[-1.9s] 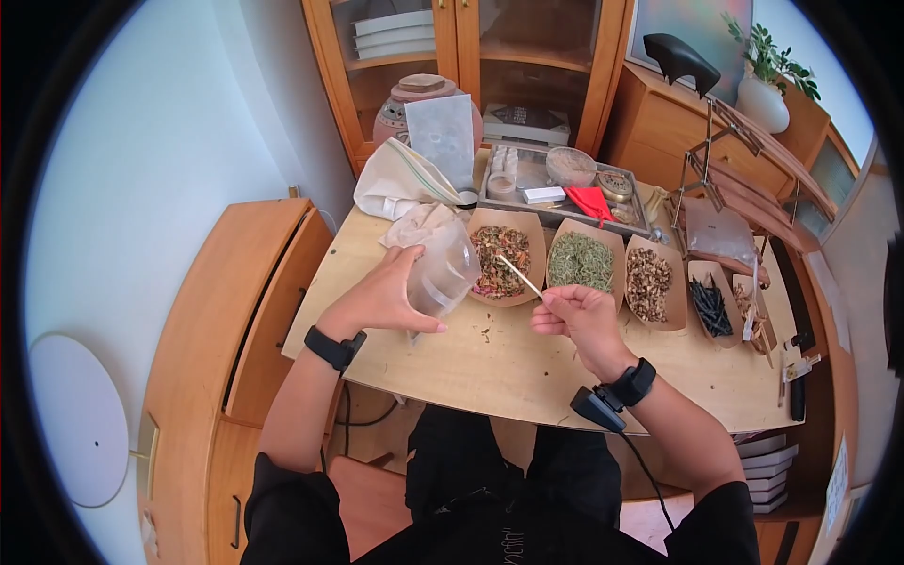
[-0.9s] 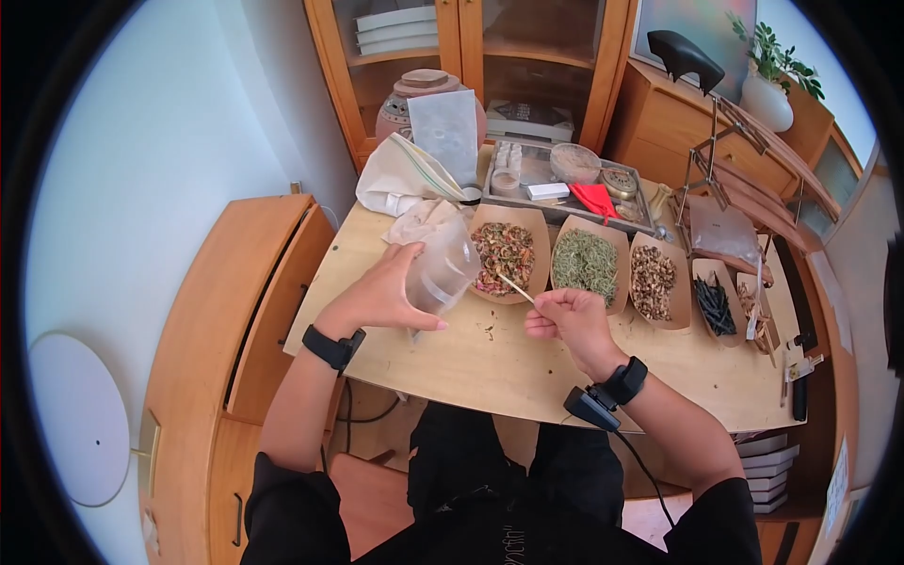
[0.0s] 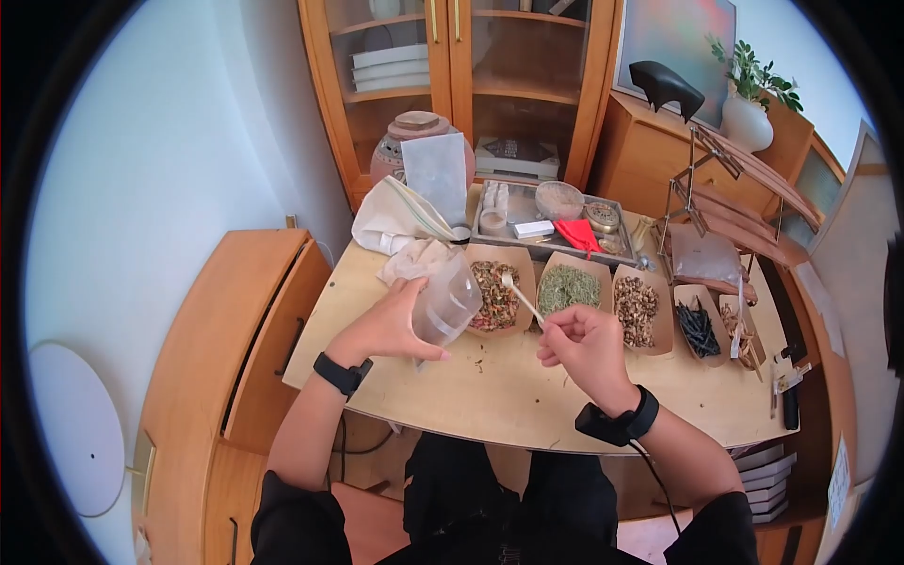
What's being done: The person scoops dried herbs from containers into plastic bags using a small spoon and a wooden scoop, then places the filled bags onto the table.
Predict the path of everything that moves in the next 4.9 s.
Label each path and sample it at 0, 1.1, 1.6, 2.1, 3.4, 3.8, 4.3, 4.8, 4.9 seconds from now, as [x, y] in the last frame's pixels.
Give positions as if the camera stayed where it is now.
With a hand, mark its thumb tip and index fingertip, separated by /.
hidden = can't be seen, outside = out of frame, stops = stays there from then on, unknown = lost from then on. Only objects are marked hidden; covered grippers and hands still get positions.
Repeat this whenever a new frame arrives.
small long-handled spoon: [524, 299] [514, 305] [505, 302] [505, 321] [509, 299] [505, 320] [503, 313] [516, 300] [512, 301]
right hand: [545, 325]/[542, 329] [540, 326]/[534, 328] [536, 337]/[531, 335] [527, 333]/[524, 336] [537, 331]/[535, 333] [525, 330]/[523, 334] [523, 326]/[519, 329] [542, 320]/[536, 322] [539, 326]/[533, 325]

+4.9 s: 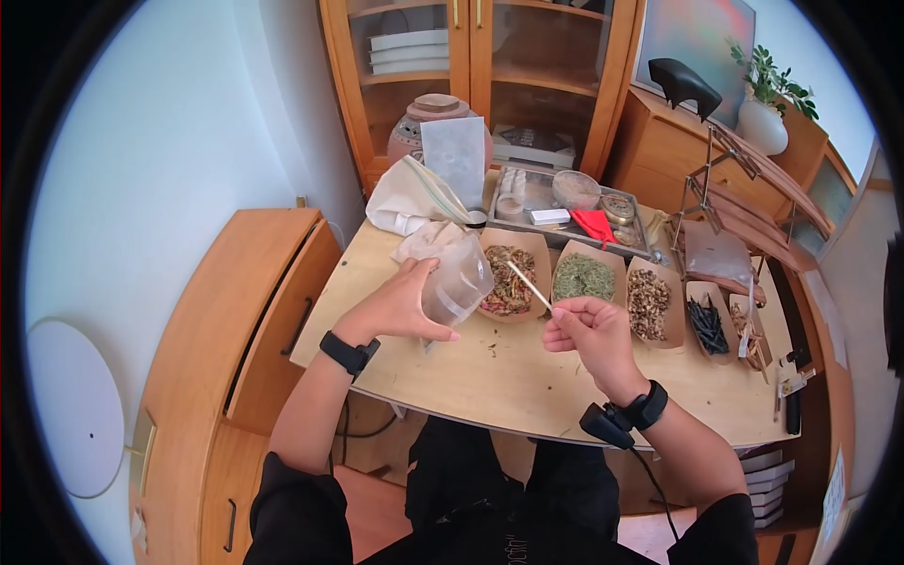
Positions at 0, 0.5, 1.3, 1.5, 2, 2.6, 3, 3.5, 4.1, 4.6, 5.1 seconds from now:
small long-handled spoon: [530, 285] [553, 307] [528, 299] [530, 297] [518, 293] [528, 311] [520, 304] [536, 293] [551, 293] [524, 299] [527, 295]
right hand: [556, 311]/[549, 310] [569, 320]/[567, 327] [545, 317]/[539, 319] [547, 318]/[542, 320] [550, 318]/[545, 317] [549, 323]/[547, 328] [538, 320]/[535, 325] [556, 315]/[551, 318] [565, 312]/[564, 316] [539, 313]/[537, 317] [545, 314]/[541, 317]

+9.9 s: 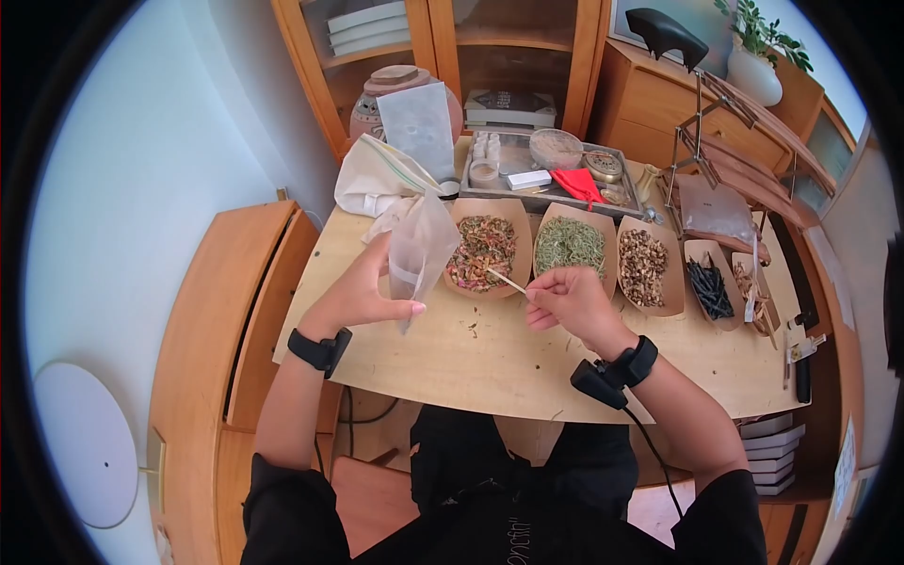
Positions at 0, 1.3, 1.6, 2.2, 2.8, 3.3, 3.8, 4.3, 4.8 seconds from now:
small long-handled spoon: [507, 281] [523, 274] [503, 285] [498, 272] [511, 248] [493, 277] [495, 271] [483, 268] [495, 283]
left hand: [422, 310]/[416, 229] [424, 318]/[410, 239] [419, 323]/[404, 246] [416, 322]/[401, 246] [425, 320]/[412, 240] [419, 323]/[407, 246] [415, 322]/[403, 246] [422, 320]/[409, 242] [416, 319]/[401, 243]

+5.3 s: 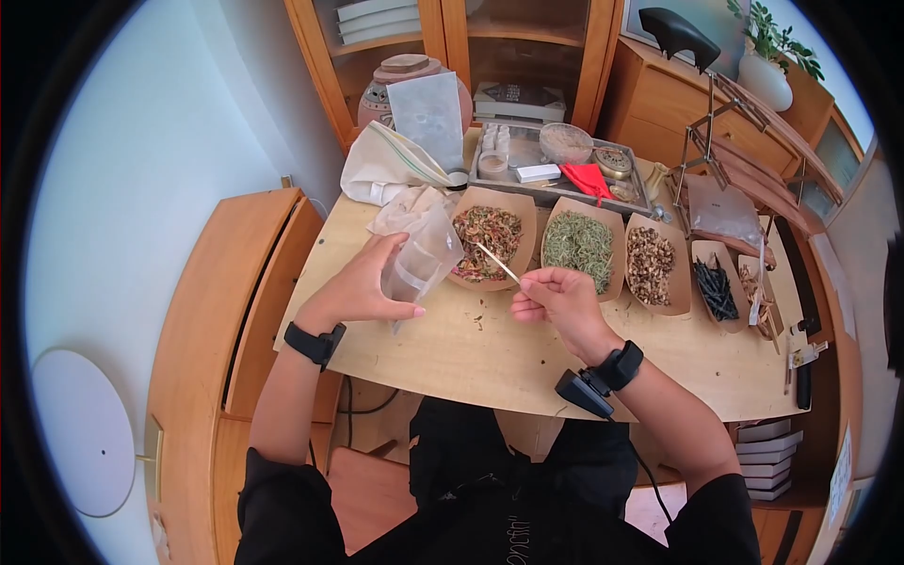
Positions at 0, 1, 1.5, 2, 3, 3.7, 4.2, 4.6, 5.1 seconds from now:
small long-handled spoon: [499, 263] [505, 269] [494, 261] [508, 246] [488, 273] [497, 245] [502, 283] [528, 285] [501, 269]
right hand: [524, 281]/[519, 283] [525, 283]/[523, 288] [517, 276]/[513, 280] [537, 272]/[530, 272] [511, 285]/[507, 289] [535, 271]/[528, 272] [528, 298]/[529, 298] [557, 297]/[558, 299] [523, 285]/[521, 289]

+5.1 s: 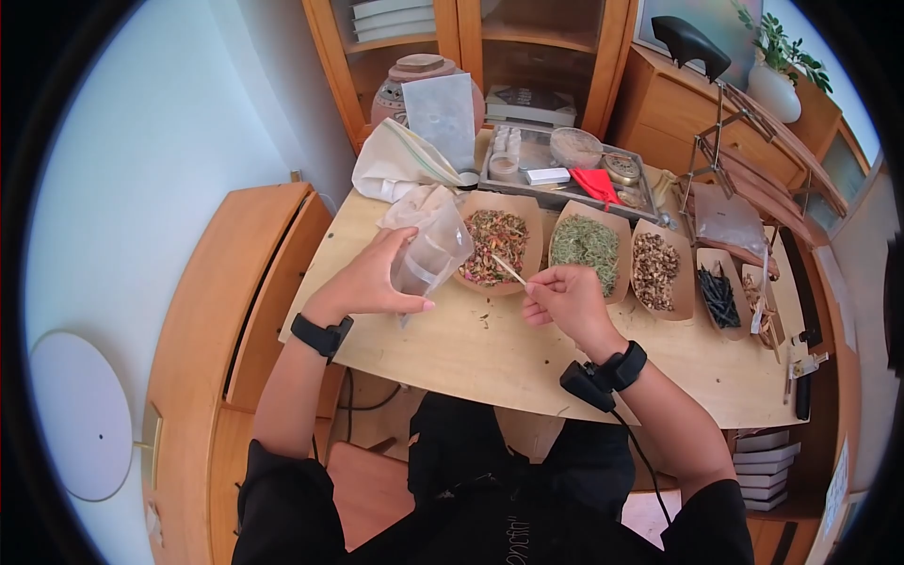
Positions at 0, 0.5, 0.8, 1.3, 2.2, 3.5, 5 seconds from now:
small long-handled spoon: [508, 268] [512, 260] [521, 243] [539, 268] [518, 254] [514, 261] [522, 254]
right hand: [530, 285]/[528, 288] [537, 282]/[534, 283] [552, 270]/[546, 271] [561, 280]/[558, 283] [545, 273]/[539, 275] [535, 275]/[531, 278] [541, 270]/[537, 274]

